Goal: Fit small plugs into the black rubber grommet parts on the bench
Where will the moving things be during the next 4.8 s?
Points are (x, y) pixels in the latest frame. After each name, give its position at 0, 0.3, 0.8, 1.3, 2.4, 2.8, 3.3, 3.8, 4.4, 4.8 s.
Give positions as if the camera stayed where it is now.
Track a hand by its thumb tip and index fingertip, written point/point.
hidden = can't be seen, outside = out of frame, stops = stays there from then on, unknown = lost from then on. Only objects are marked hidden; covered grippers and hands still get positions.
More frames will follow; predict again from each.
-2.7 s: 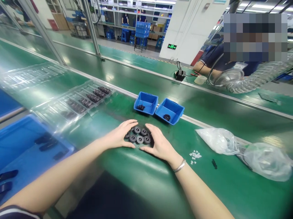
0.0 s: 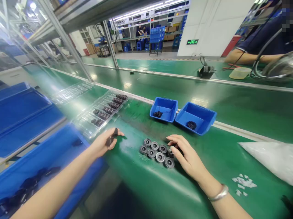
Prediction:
black round grommet: (115, 133) (128, 134) (149, 138) stops
black round grommet: (110, 141) (117, 140) (130, 138) (130, 141) (159, 158) (154, 141) stops
black round grommet: (147, 142) (147, 142) (147, 142) (147, 142) (163, 151) (165, 142) stops
black round grommet: (144, 150) (144, 150) (144, 150) (144, 150) (167, 162) (163, 145) stops
black round grommet: (155, 145) (155, 145) (155, 145) (155, 145) (172, 153) (174, 145) stops
black round grommet: (163, 149) (163, 149) (163, 149) (163, 149) (183, 155) (183, 145) stops
black round grommet: (171, 153) (171, 153) (171, 153) (171, 153) (191, 165) (191, 167) (191, 167) (191, 167) (191, 167) (200, 160)
black round grommet: (152, 153) (152, 153) (152, 153) (152, 153) (179, 164) (171, 150) stops
bunch of thin black rings: (191, 125) (191, 125) (191, 125) (191, 125) (191, 125) (192, 124) (193, 122) (173, 127) (143, 134) (141, 138)
left hand: (117, 129)/(121, 132) (125, 133)/(126, 134) (137, 141)/(138, 129) (128, 136)/(131, 134) (163, 172)/(168, 150) (174, 135)/(180, 126) (172, 132)/(180, 124) (178, 132)/(182, 125) (144, 133)/(146, 129) (142, 138)/(143, 136)
right hand: (173, 148)/(167, 140) (172, 148)/(167, 140) (172, 148)/(167, 141) (172, 148)/(167, 142) (181, 163)/(179, 141) (195, 123)/(188, 122) (197, 121)/(193, 120) (179, 132)/(178, 131) (150, 165)/(147, 150) (167, 162)/(162, 152)

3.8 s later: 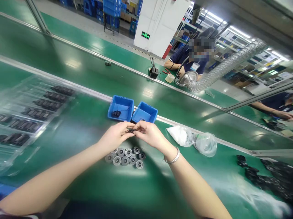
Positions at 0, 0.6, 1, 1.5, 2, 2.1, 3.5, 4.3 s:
black round grommet: (114, 150) (114, 150) (114, 150) (114, 150) (114, 150) (114, 150) (114, 150) (90, 154)
black round grommet: (142, 156) (142, 156) (148, 149) (151, 145) stops
bunch of thin black rings: (130, 130) (101, 141) (99, 146) (91, 151) (88, 159) (87, 159) (71, 156) hidden
left hand: (134, 134)/(137, 127) (102, 141)/(104, 135) (99, 146)/(101, 143) (92, 150)/(96, 147) (86, 160)/(92, 156) (85, 160)/(92, 155) (70, 157)/(76, 152) (83, 172)/(92, 169)
right hand: (135, 133)/(134, 132) (111, 170)/(106, 157) (125, 160)/(121, 153) (107, 161)/(102, 153) (90, 164)/(92, 164) (91, 161)/(94, 162) (96, 153)/(100, 157) (98, 151)/(99, 153)

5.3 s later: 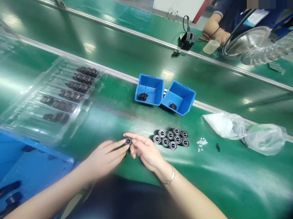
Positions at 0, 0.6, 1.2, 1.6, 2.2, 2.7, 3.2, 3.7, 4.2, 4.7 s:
black round grommet: (129, 141) (129, 140) (132, 139) (132, 139) (129, 121) stops
black round grommet: (157, 139) (157, 139) (157, 139) (157, 139) (153, 136) (150, 134) (144, 139) (133, 145) stops
bunch of thin black rings: hidden hidden hidden hidden (118, 142) (124, 144) (123, 137) (119, 145) (118, 144) hidden
left hand: (120, 157)/(126, 155) (122, 157)/(128, 155) (121, 156)/(127, 154) (122, 157)/(128, 156) (119, 140)/(123, 138) (121, 142)/(129, 141) (118, 134)/(126, 136) (121, 142)/(127, 141) (119, 143)/(125, 139) (121, 159)/(131, 156)
right hand: (133, 140)/(126, 135) (132, 134)/(125, 135) (134, 133)/(128, 133) (132, 137)/(127, 134) (155, 152)/(153, 140) (151, 147)/(148, 139) (144, 143)/(141, 135) (137, 145)/(135, 137) (137, 141)/(140, 146) (135, 141)/(139, 146)

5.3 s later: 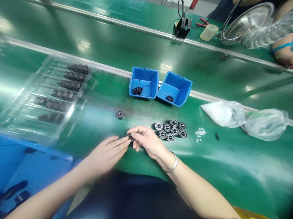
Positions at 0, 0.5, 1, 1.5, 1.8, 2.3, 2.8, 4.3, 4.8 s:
black round grommet: (131, 137) (131, 138) (132, 138) (132, 137) (132, 137) (130, 134) (117, 120) stops
black round grommet: (159, 126) (159, 126) (159, 126) (159, 126) (159, 126) (159, 126) (159, 126) (133, 139) (132, 139)
left hand: (120, 153)/(128, 150) (122, 154)/(130, 151) (125, 155)/(131, 153) (126, 155)/(131, 153) (124, 154)/(131, 150) (122, 151)/(130, 148) (111, 137)/(119, 135) (117, 148)/(127, 145) (119, 154)/(128, 150)
right hand: (130, 133)/(129, 133) (134, 136)/(128, 132) (134, 130)/(127, 131) (133, 131)/(129, 130) (135, 129)/(129, 131) (135, 131)/(131, 127) (150, 146)/(146, 135) (136, 135)/(139, 140) (135, 136)/(139, 141)

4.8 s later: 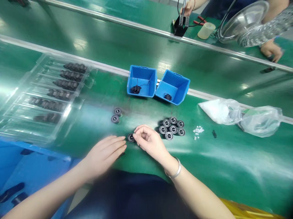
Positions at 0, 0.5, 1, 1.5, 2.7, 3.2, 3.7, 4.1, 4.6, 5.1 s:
black round grommet: (131, 138) (133, 138) (133, 138) (132, 139) (133, 138) (132, 138) (130, 129) (124, 113) stops
black round grommet: (163, 130) (163, 130) (163, 130) (163, 130) (163, 130) (163, 130) (163, 130) (163, 130) (153, 133) (143, 137)
bunch of thin black rings: (122, 153) hidden hidden hidden hidden hidden hidden hidden (124, 143) (124, 147)
left hand: (118, 153)/(127, 149) (120, 154)/(131, 150) (122, 154)/(131, 150) (123, 155)/(132, 150) (123, 156)/(132, 151) (123, 157)/(133, 151) (124, 147)/(131, 142) (121, 132)/(127, 129) (125, 141)/(130, 139) (125, 145)/(131, 142)
right hand: (134, 135)/(137, 139) (133, 133)/(134, 133) (134, 133)/(131, 133) (136, 138)/(129, 133) (135, 131)/(128, 132) (134, 134)/(129, 135) (138, 134)/(136, 125) (151, 148)/(145, 140) (150, 144)/(148, 134) (132, 148)/(133, 149)

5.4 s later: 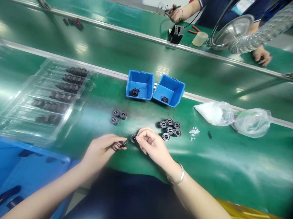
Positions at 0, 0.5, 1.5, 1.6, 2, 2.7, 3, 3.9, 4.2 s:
black round grommet: (134, 139) (135, 139) (136, 139) (136, 139) (134, 140) (135, 140) (134, 140) (121, 122) (122, 121)
left hand: (120, 144)/(127, 141) (125, 155)/(133, 152) (127, 155)/(134, 152) (127, 156)/(134, 152) (128, 157)/(134, 155) (127, 157)/(134, 154) (127, 158)/(135, 153) (110, 130)/(119, 129) (112, 128)/(120, 128)
right hand: (137, 137)/(140, 143) (137, 135)/(140, 140) (140, 137)/(134, 133) (141, 140)/(135, 133) (138, 136)/(131, 135) (139, 134)/(131, 135) (137, 137)/(131, 136) (131, 120)/(131, 112) (124, 116)/(123, 111)

